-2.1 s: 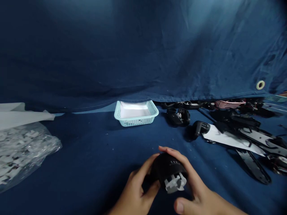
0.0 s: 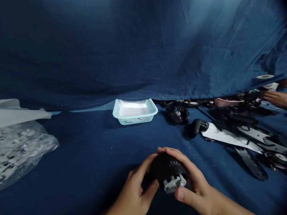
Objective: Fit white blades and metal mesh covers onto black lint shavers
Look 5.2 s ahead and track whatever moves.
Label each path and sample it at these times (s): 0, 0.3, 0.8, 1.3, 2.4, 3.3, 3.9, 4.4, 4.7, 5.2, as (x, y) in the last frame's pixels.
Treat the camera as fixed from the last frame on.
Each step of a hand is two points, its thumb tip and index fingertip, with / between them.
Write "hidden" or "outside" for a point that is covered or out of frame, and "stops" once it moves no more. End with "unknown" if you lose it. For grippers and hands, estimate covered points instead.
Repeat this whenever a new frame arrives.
black lint shaver: (168, 170) (168, 170) (170, 172) (171, 173) (171, 174) (171, 175) (172, 175) (173, 176) stops
white blade rotor: (175, 183) (175, 185) (176, 188) (177, 190) (177, 192) (177, 192) (178, 192) (178, 192) (179, 196) (179, 196)
left hand: (158, 180)/(158, 155) (157, 181)/(158, 155) (157, 182)/(158, 156) (158, 181)/(160, 157) (157, 183)/(159, 159) (157, 183)/(159, 158) (156, 183)/(158, 158) (157, 182)/(160, 158) (157, 183)/(161, 158) (158, 183)/(162, 158)
right hand: (176, 198)/(167, 152) (182, 207)/(167, 154) (177, 196)/(167, 158) (179, 204)/(168, 158) outside/(167, 158) outside/(168, 160) outside/(169, 159) outside/(169, 161) outside/(169, 162) (182, 214)/(170, 162)

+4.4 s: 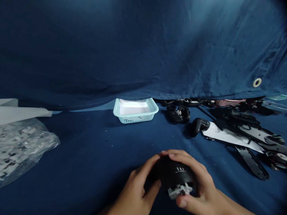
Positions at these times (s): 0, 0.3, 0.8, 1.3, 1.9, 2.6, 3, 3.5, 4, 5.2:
black lint shaver: (174, 174) (174, 176) (175, 176) (175, 176) (166, 174) (162, 179) (161, 178) (160, 180) stops
white blade rotor: (180, 191) (181, 194) (181, 194) (181, 194) (170, 157) (161, 160) (159, 160) (156, 161) stops
left hand: (158, 180)/(161, 156) (158, 181)/(162, 157) (159, 181)/(163, 157) (159, 181)/(163, 157) (167, 187)/(163, 158) (151, 172)/(154, 154) (150, 173)/(159, 161) (153, 177)/(161, 159) (155, 178)/(155, 154) (152, 178)/(152, 158)
right hand: (180, 214)/(171, 159) (183, 214)/(171, 160) (184, 212)/(172, 160) (183, 210)/(172, 159) (172, 174)/(166, 145) (167, 175)/(159, 157) (163, 172)/(157, 158) (160, 174)/(154, 159) (161, 176)/(154, 158) (161, 177)/(154, 155)

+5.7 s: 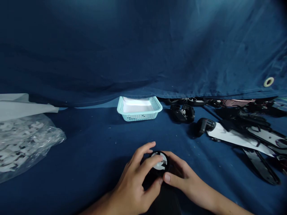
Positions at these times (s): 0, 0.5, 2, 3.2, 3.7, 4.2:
left hand: (154, 178)/(161, 159) (152, 178)/(158, 160) (155, 176)/(160, 166) (156, 177)/(161, 155) (155, 177)/(159, 152) (156, 179)/(159, 153)
right hand: (164, 178)/(158, 157) (162, 183)/(159, 155) (167, 176)/(164, 160) (165, 181)/(161, 158) (165, 180)/(158, 161) (164, 179)/(157, 162)

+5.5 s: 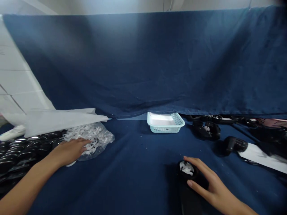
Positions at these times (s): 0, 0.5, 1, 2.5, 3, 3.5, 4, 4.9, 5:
round metal mesh cover: hidden hidden hidden hidden hidden (161, 183) (180, 166) (186, 170) (187, 170)
left hand: (86, 148)/(91, 142) (91, 151)/(92, 146) (93, 146)/(95, 145) unknown
right hand: (190, 180)/(184, 159) (189, 179)/(183, 161) (189, 179)/(184, 159) (190, 180)/(185, 161) (191, 182)/(186, 160) (190, 187)/(185, 161) (191, 189)/(185, 161) (191, 189)/(189, 156) (191, 189)/(189, 155)

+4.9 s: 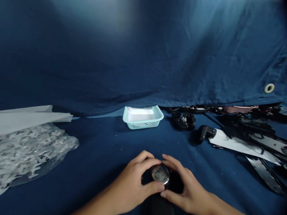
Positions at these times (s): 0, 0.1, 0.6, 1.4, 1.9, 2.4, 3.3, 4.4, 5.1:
black lint shaver: (161, 191) (162, 192) (162, 192) (170, 183) (179, 178) (183, 186) (179, 186) (177, 186) (175, 185)
round metal mesh cover: (160, 175) (161, 176) (161, 174) (159, 165) (166, 172) (165, 181) (166, 177) (163, 173) (162, 173)
left hand: (164, 187)/(166, 163) (166, 190)/(167, 165) (165, 189)/(166, 163) (162, 179)/(161, 156) (166, 190)/(164, 154) (175, 195)/(169, 167) (159, 189)/(169, 169) (165, 190)/(159, 150) (166, 187)/(161, 156)
right hand: (165, 194)/(164, 157) (165, 194)/(164, 157) (163, 192)/(164, 153) (173, 170)/(163, 158) (177, 184)/(174, 159) (183, 207)/(181, 183) (175, 171)/(169, 162) (172, 170)/(168, 162) (171, 170)/(168, 161)

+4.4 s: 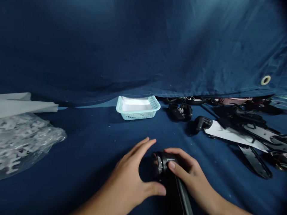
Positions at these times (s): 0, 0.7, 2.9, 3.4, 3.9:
black lint shaver: (173, 179) (171, 177) (183, 196) (185, 209) outside
round metal mesh cover: (158, 165) (157, 165) (163, 179) (160, 204) outside
left hand: (160, 182)/(154, 142) (161, 179)/(156, 148) outside/(174, 162) outside/(165, 176) outside/(169, 190)
right hand: (168, 162)/(164, 153) (167, 162)/(164, 153) (169, 163)/(152, 173) (166, 181)/(150, 192) (167, 193)/(150, 203)

